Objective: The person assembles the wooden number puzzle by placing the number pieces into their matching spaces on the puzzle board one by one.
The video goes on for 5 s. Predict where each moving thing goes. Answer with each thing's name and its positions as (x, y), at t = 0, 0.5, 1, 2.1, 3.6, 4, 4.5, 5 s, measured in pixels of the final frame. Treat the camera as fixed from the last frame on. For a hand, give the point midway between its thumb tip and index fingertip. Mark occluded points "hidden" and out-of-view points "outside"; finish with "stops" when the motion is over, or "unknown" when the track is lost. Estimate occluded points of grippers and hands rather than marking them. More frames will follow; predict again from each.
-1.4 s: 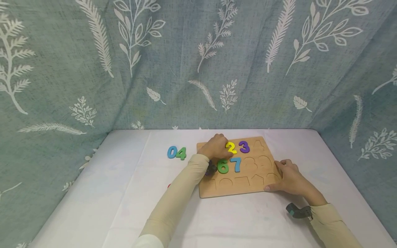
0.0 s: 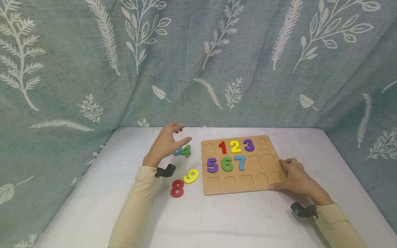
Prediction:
blue number 0 piece: (177, 152) (177, 152) (177, 152) (177, 149) (181, 145) (190, 143) (200, 142) (207, 145)
left hand: (181, 134) (166, 136) (165, 142) (170, 150) (174, 146) (183, 144) (193, 142) (200, 145)

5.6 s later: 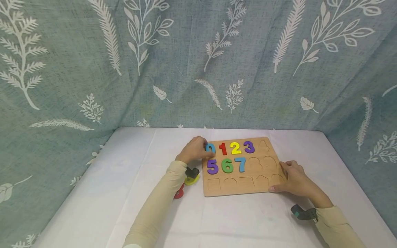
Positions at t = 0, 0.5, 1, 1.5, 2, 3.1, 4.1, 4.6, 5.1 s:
left hand: (204, 151) (204, 151) (203, 151) (194, 138) (177, 144) (170, 177) (170, 191) stops

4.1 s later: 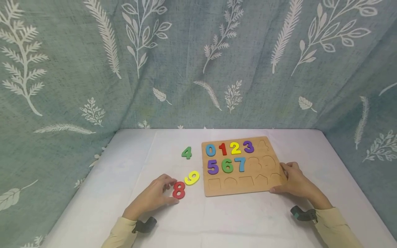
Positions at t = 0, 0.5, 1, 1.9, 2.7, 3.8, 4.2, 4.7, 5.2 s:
red number 8 piece: (179, 190) (179, 190) (177, 188) (194, 167) (227, 152) (251, 154) (254, 158) (255, 161) (256, 162)
left hand: (172, 191) (172, 191) (171, 190) (188, 169) (220, 154) (243, 159) (245, 161) (245, 165) (246, 166)

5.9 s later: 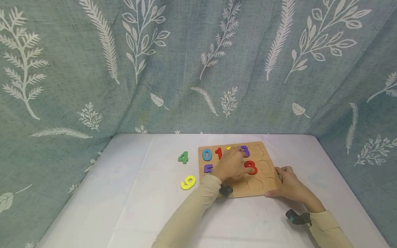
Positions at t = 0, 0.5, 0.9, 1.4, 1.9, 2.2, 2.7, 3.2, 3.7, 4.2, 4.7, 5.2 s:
left hand: (242, 165) (241, 169) (242, 168) (229, 157) (187, 147) (177, 144) (176, 152) (177, 156) (179, 158) stops

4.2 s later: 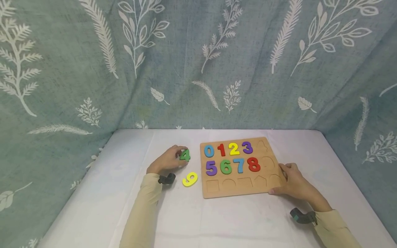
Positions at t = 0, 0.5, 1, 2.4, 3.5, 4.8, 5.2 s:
green number 4 piece: (185, 156) (185, 155) (185, 154) (202, 143) (239, 134) (262, 140) (264, 144)
left hand: (180, 155) (179, 156) (180, 155) (197, 144) (232, 138) (254, 144) (252, 148)

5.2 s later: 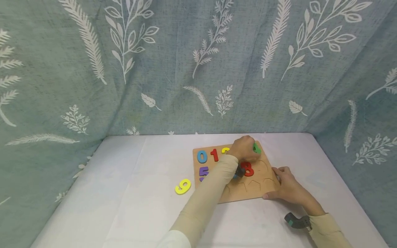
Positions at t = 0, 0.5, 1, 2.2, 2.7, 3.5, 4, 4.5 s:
left hand: (246, 152) (245, 153) (245, 153) (224, 130) (188, 136) (168, 169) (173, 184) (174, 187)

